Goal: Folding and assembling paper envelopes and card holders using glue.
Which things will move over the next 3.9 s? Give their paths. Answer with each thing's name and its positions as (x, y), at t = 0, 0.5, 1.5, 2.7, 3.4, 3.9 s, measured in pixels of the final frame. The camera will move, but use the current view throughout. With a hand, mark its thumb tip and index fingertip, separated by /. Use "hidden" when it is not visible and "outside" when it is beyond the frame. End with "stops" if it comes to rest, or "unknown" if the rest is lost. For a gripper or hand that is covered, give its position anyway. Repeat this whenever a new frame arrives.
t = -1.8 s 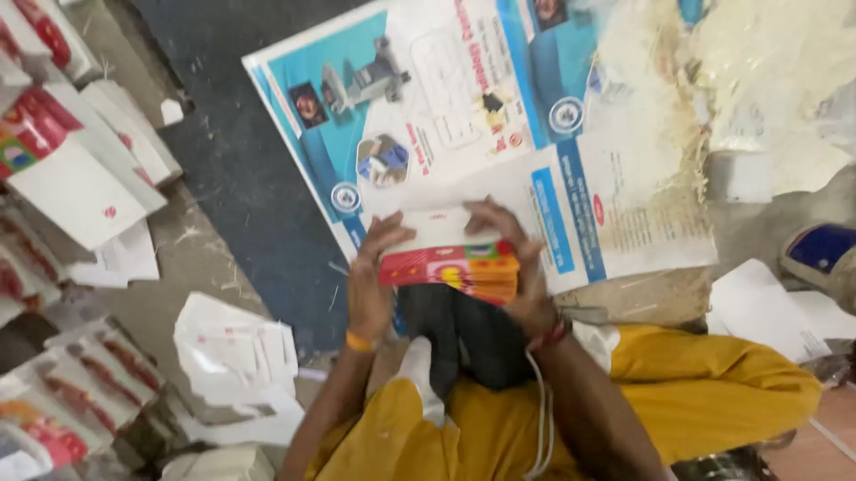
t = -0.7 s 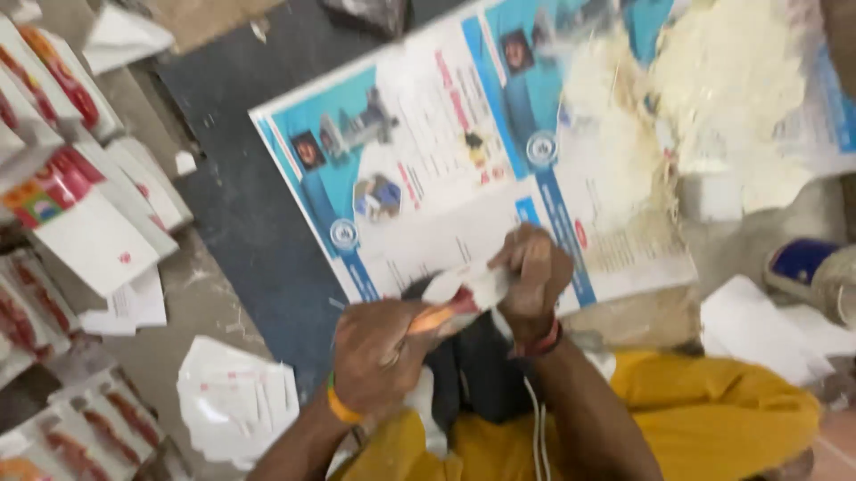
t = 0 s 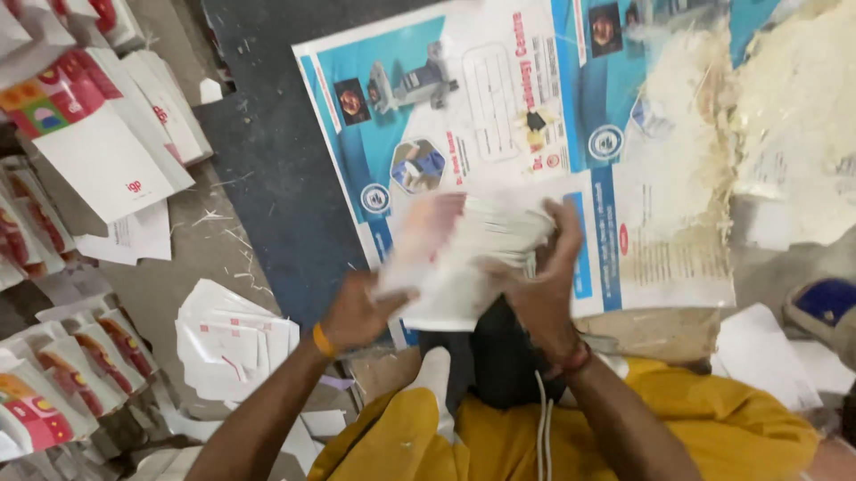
stack of printed envelope blanks: (457, 257) (500, 375) (451, 279) (514, 304) (526, 267) (513, 263)
left hand: (407, 302)/(406, 302) (465, 397)/(487, 387) (407, 289)/(410, 266) (434, 305)/(462, 281) (469, 292)/(521, 259) (450, 298)/(484, 263)
right hand: (490, 264)/(531, 227) (396, 336)/(427, 300) (540, 252)/(553, 237) (581, 287)/(563, 275) (608, 280)/(586, 232) (616, 263)/(557, 214)

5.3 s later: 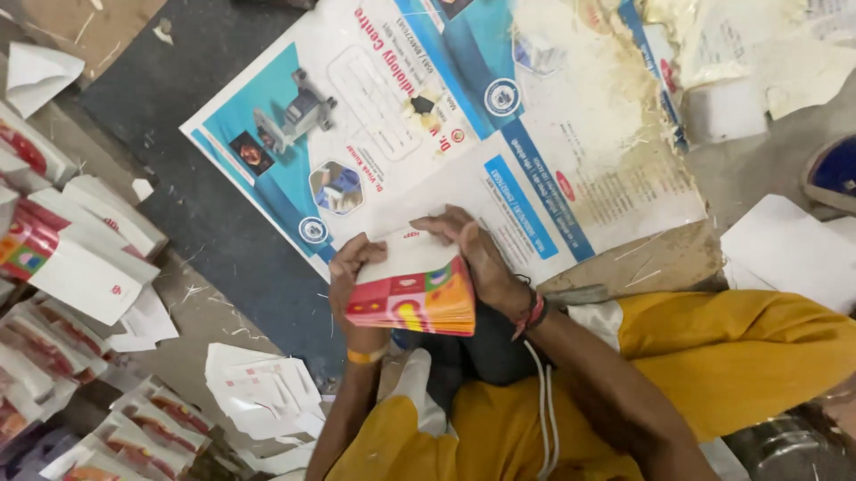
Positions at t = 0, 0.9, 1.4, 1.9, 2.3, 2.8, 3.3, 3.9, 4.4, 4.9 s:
stack of printed envelope blanks: (415, 283) (425, 251) (463, 294) (457, 298) (447, 297) (476, 229) (509, 238) (440, 179) (455, 161) (456, 176)
left hand: (366, 278)/(366, 254) (347, 296)/(281, 239) (424, 307)/(421, 288) (414, 294)/(423, 243) (411, 285)/(417, 251) (401, 249)/(393, 193) (423, 224)/(422, 178) (405, 175)/(406, 130) (455, 238)/(456, 141) (454, 242)/(455, 141)
right hand: (472, 228)/(419, 225) (478, 320)/(445, 291) (439, 276)/(438, 191) (420, 258)/(439, 229) (416, 260)/(410, 240) (452, 233)/(463, 189) (490, 227)/(492, 210) (452, 216)/(468, 227) (485, 127)/(492, 127) (470, 116)/(493, 103)

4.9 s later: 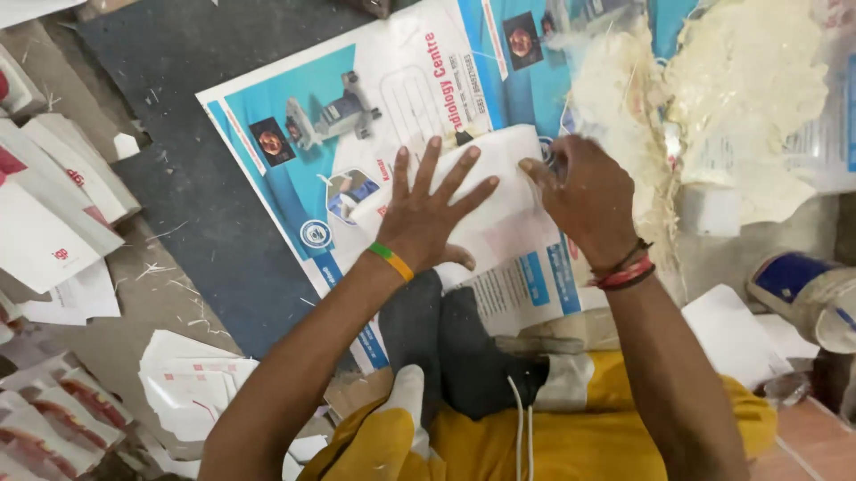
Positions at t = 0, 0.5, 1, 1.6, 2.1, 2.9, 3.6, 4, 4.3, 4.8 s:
stack of printed envelope blanks: (468, 207) (471, 199) (491, 198) (493, 187) (482, 209) stops
white glue applicator block: (710, 211) (710, 211) (710, 211) (710, 211) (718, 226) (748, 238) (559, 146) (485, 153) (472, 144) (499, 109)
left hand: (465, 271)/(492, 177) (471, 270)/(499, 177) (476, 247)/(495, 151) (471, 256)/(507, 161) (550, 191)/(538, 105) (470, 213)/(444, 169) (488, 236)/(435, 151) (484, 225)/(411, 146) (489, 227)/(421, 149) (486, 228)/(418, 149)
right hand: (520, 158)/(541, 152) (527, 176)/(547, 193) (569, 181)/(577, 187) (473, 204)/(488, 213) (701, 235)/(755, 207) (824, 253)/(756, 202) (561, 165)/(573, 120) (508, 187)/(493, 150) (500, 177)/(470, 140) (508, 143)/(509, 100)

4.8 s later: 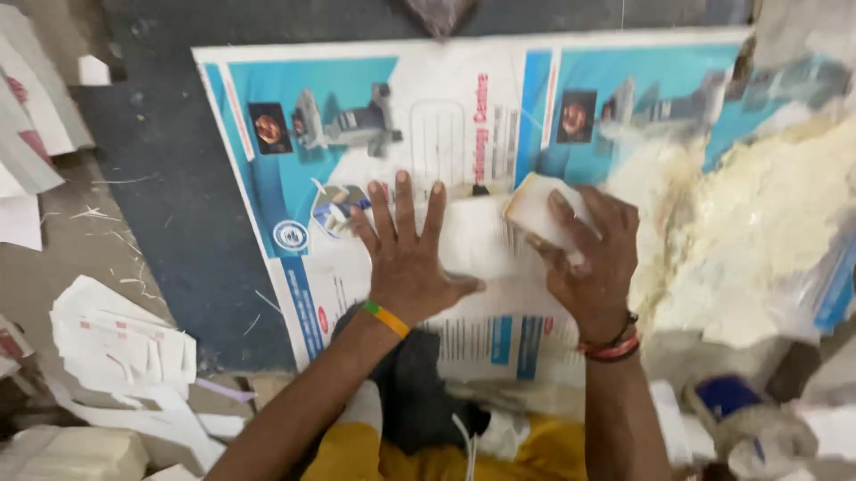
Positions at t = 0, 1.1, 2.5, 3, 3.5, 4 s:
stack of printed envelope blanks: (475, 254) (475, 254) (475, 254) (542, 264) (545, 309) (580, 348)
small stack of white and pink envelope blanks: hidden hidden hidden hidden (482, 265) (421, 281)
white glue applicator block: (546, 214) (578, 256) outside stops
left hand: (479, 298)/(436, 195) (484, 295)/(424, 191) (461, 342)/(442, 301) (460, 283)/(458, 270) (423, 322)/(431, 295) (359, 340)/(370, 288)
right hand: (536, 231)/(557, 197) (574, 285)/(565, 249) (667, 266)/(830, 220) (455, 272)/(468, 258) (482, 302)/(506, 298) (462, 345)/(483, 331)

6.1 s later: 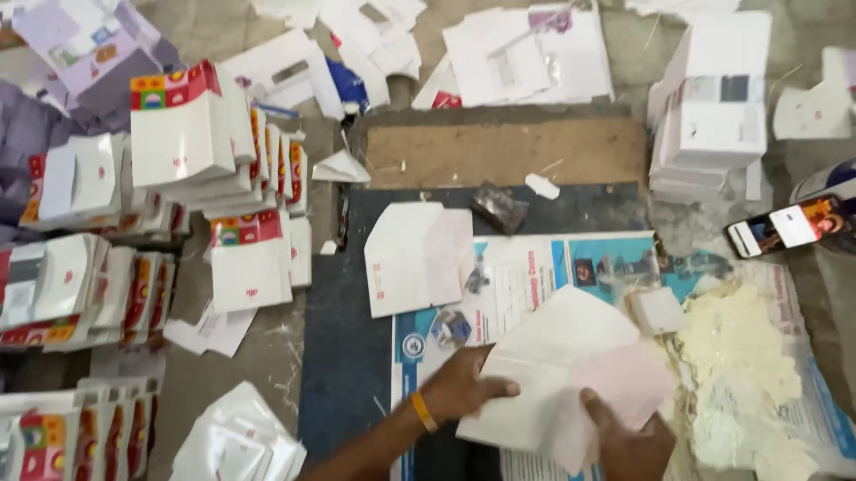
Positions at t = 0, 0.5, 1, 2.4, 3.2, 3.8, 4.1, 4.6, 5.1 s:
stack of printed envelope blanks: (564, 381) (555, 361) (500, 375) (496, 371) (492, 365) (491, 368) (493, 363) (488, 368) (486, 358)
left hand: (513, 379)/(517, 357) (499, 332)/(525, 321) (468, 376)/(497, 366) (467, 382)/(482, 364) (468, 385)/(475, 364) (463, 385)/(475, 362) (463, 387)/(474, 365) (462, 388)/(471, 363) (464, 383)/(468, 358)

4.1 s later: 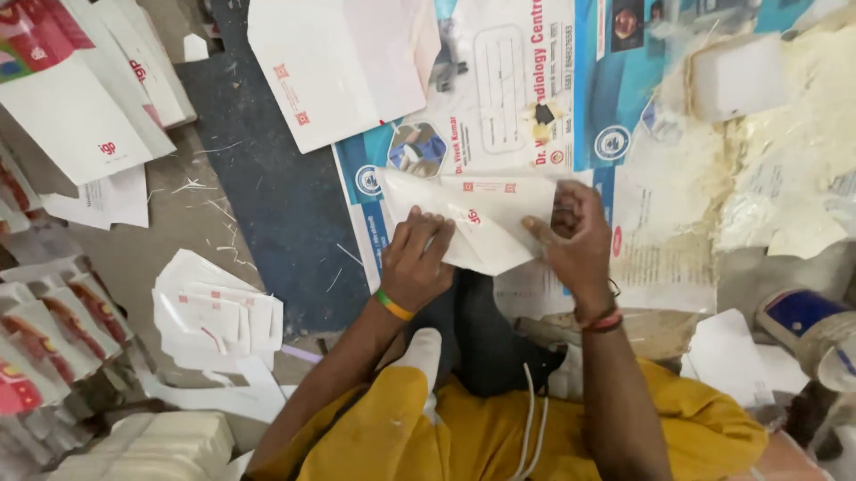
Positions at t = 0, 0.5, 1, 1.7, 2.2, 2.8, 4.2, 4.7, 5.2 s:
stack of printed envelope blanks: (475, 220) (469, 225) (466, 212) (462, 219) (456, 226) (449, 213) stops
left hand: (440, 252)/(450, 224) (440, 252)/(445, 224) (440, 246)/(441, 219) (443, 256)/(437, 229) (443, 252)/(431, 225) (442, 253)/(439, 208) (423, 240)/(433, 212) (414, 243)/(427, 212) (423, 240)/(429, 207)
right hand: (540, 224)/(551, 186) (530, 223)/(546, 202) (521, 212)/(536, 192) (525, 229)/(530, 198) (507, 218)/(527, 191) (510, 239)/(501, 237) (508, 236)/(512, 221) (515, 206)/(520, 188) (516, 211)/(522, 186)

